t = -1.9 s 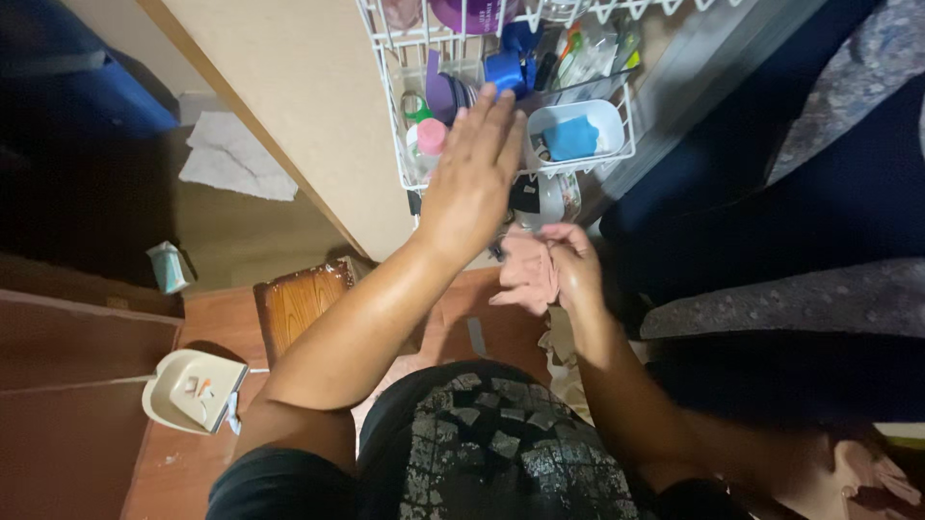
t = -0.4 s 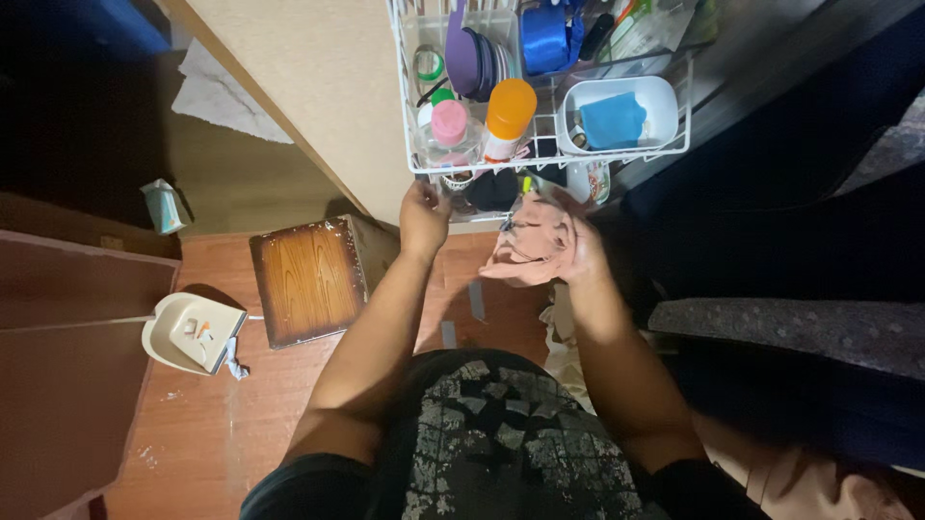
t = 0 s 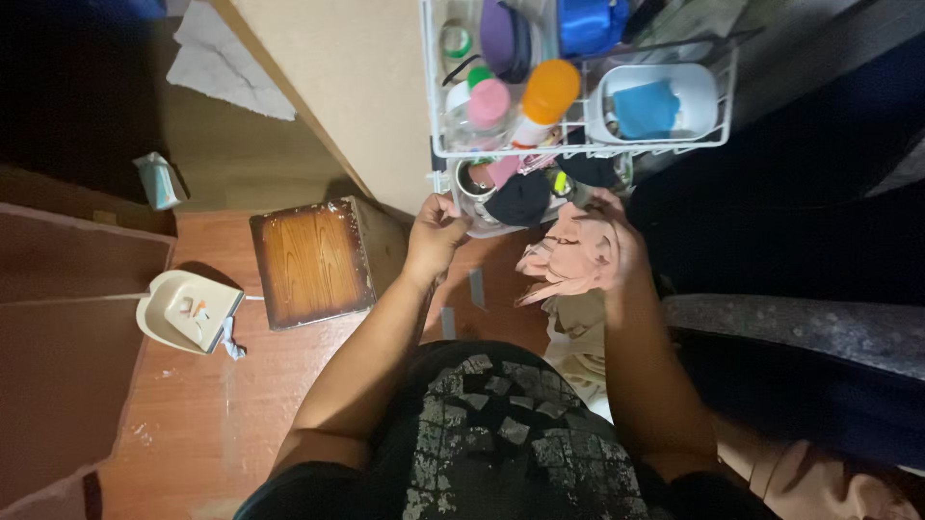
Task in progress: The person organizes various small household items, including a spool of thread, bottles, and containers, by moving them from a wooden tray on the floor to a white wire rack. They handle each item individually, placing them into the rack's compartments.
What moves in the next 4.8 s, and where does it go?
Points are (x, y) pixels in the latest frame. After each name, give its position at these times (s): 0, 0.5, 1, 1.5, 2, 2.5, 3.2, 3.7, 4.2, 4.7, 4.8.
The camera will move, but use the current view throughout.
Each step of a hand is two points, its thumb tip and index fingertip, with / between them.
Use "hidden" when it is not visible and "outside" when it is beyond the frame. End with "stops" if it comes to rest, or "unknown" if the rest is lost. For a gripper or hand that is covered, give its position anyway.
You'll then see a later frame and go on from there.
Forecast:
pink cloth: (575, 256) (497, 273) (368, 278) (366, 314) (372, 320) (374, 313) (540, 264) (588, 277) (595, 256) (549, 266) (532, 272)
clear tub of small accessories: (528, 188) (415, 204) (287, 249) (295, 266) stops
small white container: (581, 171) (581, 171) (581, 171) (581, 171) (581, 171) (581, 171) (581, 171) (560, 172) (567, 173) (540, 193) (520, 201)
white container lid: (581, 169) (581, 169) (581, 169) (581, 169) (581, 169) (581, 169) (581, 169) (561, 171) (568, 172) (541, 191) (521, 199)
left hand: (467, 221)/(454, 214) (382, 263)/(364, 258) (289, 293)/(277, 295) (293, 306)/(282, 305) (292, 298)/(283, 300) (351, 307)/(355, 303) (506, 215)/(507, 206) (553, 169)/(527, 175) (559, 163)/(553, 163) (520, 196)/(514, 183) (500, 207)/(486, 193)
right hand: (597, 207)/(572, 189) (523, 215)/(504, 201) (364, 239)/(356, 237) (368, 284)/(368, 285) (376, 290)/(379, 291) (383, 279)/(388, 278) (567, 259)/(572, 246) (615, 270)/(615, 255) (622, 247)/(617, 241) (564, 252)/(555, 238) (558, 245)/(536, 243)

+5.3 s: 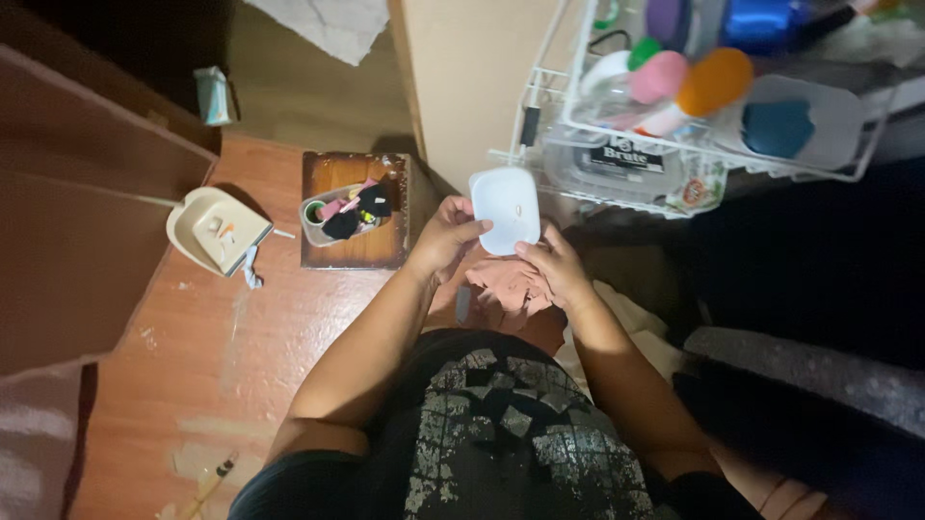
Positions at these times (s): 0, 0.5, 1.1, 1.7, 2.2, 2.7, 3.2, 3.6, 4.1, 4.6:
pink cloth: (510, 285) (441, 292) (335, 287) (322, 279) (328, 285) (319, 285) (310, 281) (378, 285) (491, 291) (532, 298)
small white container: (506, 212) (415, 234) (289, 234) (280, 224) (286, 232) (273, 241) (263, 223) (346, 215) (477, 215) (517, 226)
white container lid: (506, 211) (415, 232) (289, 233) (280, 223) (286, 231) (273, 239) (263, 221) (347, 213) (477, 214) (517, 224)
left hand: (487, 223)/(474, 208) (384, 241)/(396, 218) (234, 238)/(231, 232) (237, 237)/(234, 226) (259, 244)/(252, 234) (125, 247)/(111, 243) (240, 213)/(257, 199) (328, 190)/(339, 167) (470, 186)/(481, 166) (481, 190)/(530, 193)
right hand: (520, 246)/(520, 223) (435, 254)/(433, 241) (321, 250)/(320, 233) (306, 242)/(313, 232) (309, 252)/(317, 238) (301, 252)/(307, 243) (301, 246)/(302, 218) (376, 250)/(379, 221) (494, 257)/(493, 232) (540, 253)/(530, 244)

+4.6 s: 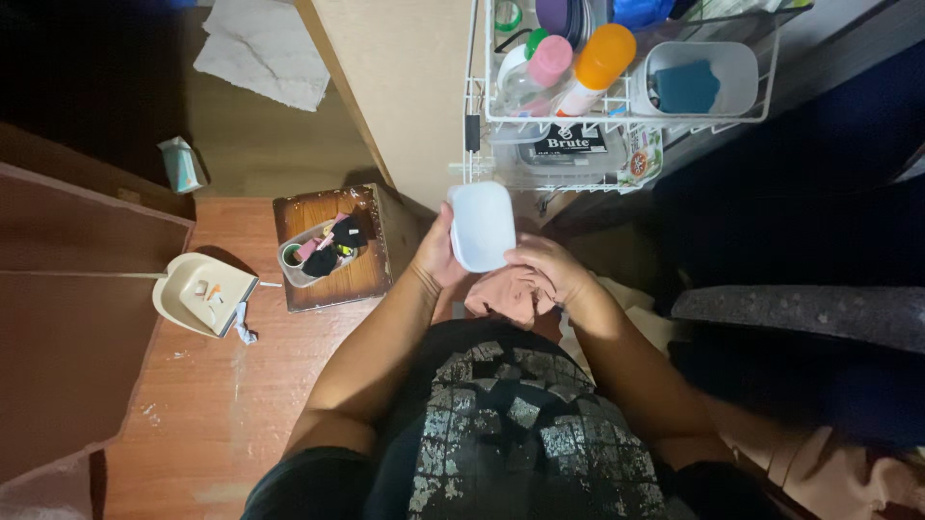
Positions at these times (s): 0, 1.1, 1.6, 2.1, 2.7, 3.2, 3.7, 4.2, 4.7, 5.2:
pink cloth: (512, 293) (530, 297) (524, 291) (542, 304) (524, 306) (511, 304) (497, 303) (489, 316) (453, 300) (426, 290)
small white container: (481, 227) (488, 278) (480, 262) (464, 220) (458, 218) (454, 219) (438, 226) (413, 237) (379, 209) (395, 228)
white container lid: (481, 225) (491, 272) (501, 269) (516, 288) (497, 291) (491, 284) (481, 279) (460, 294) (423, 275) (388, 271)
left hand: (439, 200)/(488, 194) (481, 235)/(521, 247) (457, 231)/(499, 233) (415, 197)/(469, 171) (414, 196)/(454, 166) (411, 201)/(449, 168) (380, 217)/(433, 176) (357, 229)/(409, 188) (332, 191)/(387, 177) (360, 194)/(406, 199)
right hand: (510, 249)/(500, 242) (501, 262)/(498, 232) (513, 263)/(516, 246) (522, 283)/(513, 241) (501, 286)/(500, 239) (494, 282)/(495, 223) (483, 280)/(486, 234) (474, 291)/(471, 272) (438, 272)/(436, 255) (405, 254)/(402, 236)

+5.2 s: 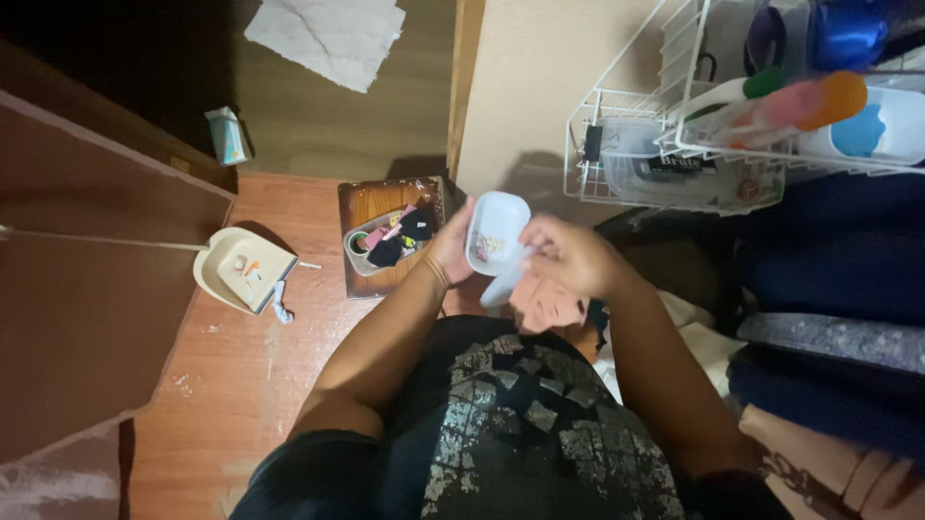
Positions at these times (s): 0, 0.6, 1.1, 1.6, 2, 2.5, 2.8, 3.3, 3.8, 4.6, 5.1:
pink cloth: (546, 302) (535, 273) (584, 299) (578, 299) (598, 301) (607, 303) (642, 305) (661, 318) (673, 273) (645, 211) (667, 241)
small white container: (497, 233) (498, 255) (533, 230) (589, 242) (641, 244) (630, 244) (668, 248) (687, 259) (699, 214) (691, 163) (707, 165)
white container lid: (507, 279) (503, 250) (533, 229) (589, 241) (640, 243) (630, 243) (668, 246) (686, 258) (699, 212) (691, 161) (707, 164)
clear box with black Brute label: (668, 169) (668, 169) (668, 169) (668, 169) (668, 169) (668, 169) (668, 169) (689, 159) hidden hidden hidden
left hand: (469, 196)/(510, 205) (510, 233)/(528, 215) (524, 219)/(535, 198) (591, 212)/(573, 210) (637, 243)/(620, 198) (616, 232)/(605, 232) (610, 208)/(628, 185) (623, 169)/(626, 156) (620, 145)/(597, 145) (597, 159)/(607, 142) (624, 192)/(632, 180)
right hand: (527, 263)/(524, 245) (527, 223)/(535, 215) (570, 235)/(584, 217) (587, 241)/(589, 227) (638, 240)/(625, 231) (640, 243)/(616, 238) (672, 249)/(649, 250) (692, 267)/(672, 261) (706, 222)/(685, 221) (692, 171)/(685, 176) (708, 201)/(703, 199)

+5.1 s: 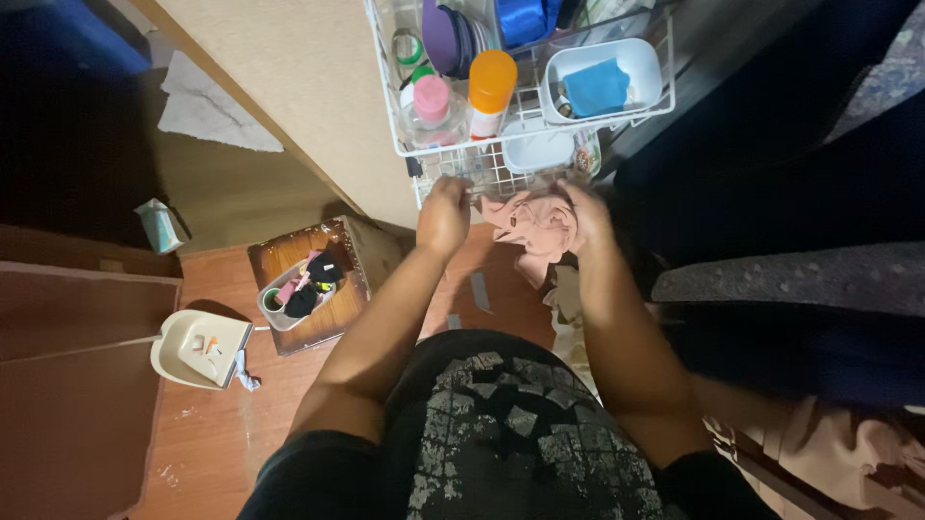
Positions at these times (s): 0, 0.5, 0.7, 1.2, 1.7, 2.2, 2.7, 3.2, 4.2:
pink cloth: (536, 228) (537, 253) (534, 251) (532, 249) (511, 239) (379, 310) (324, 374) (306, 373) (368, 350)
small translucent plastic case: hidden hidden hidden hidden (476, 182) (400, 262) (343, 321) (299, 367) (299, 367)
left hand: (464, 195)/(468, 183) (466, 166)/(460, 157) (467, 166)/(464, 155) (472, 150)/(462, 151) (463, 172)/(470, 167) (337, 332)/(335, 332) (198, 389)/(194, 396) (227, 357)/(225, 361) (293, 321)/(291, 326)
right hand: (560, 181)/(556, 180) (539, 208)/(531, 201) (532, 206)/(523, 197) (531, 202)/(519, 197) (520, 191)/(504, 191) (361, 273)/(356, 281) (296, 347)/(299, 355) (284, 345)/(286, 358) (364, 313)/(371, 286)

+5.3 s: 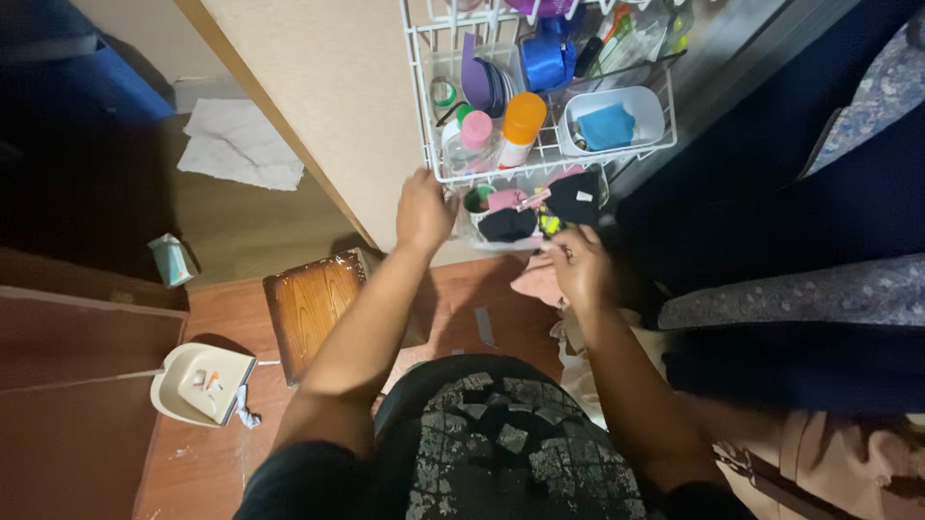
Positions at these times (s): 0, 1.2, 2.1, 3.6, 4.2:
pink cloth: (542, 280) (555, 235) (570, 232) (558, 250) hidden
clear tub of small accessories: (532, 207) (503, 193) (499, 193) (490, 202) (490, 202)
left hand: (459, 196)/(444, 183) (476, 231)/(485, 218) (480, 231)/(488, 221) (557, 201)/(567, 170) (566, 203)/(571, 179)
right hand: (551, 246)/(557, 241) (557, 194)/(576, 179) (576, 183)/(591, 173) (573, 187)/(575, 177) (571, 235)/(585, 211)

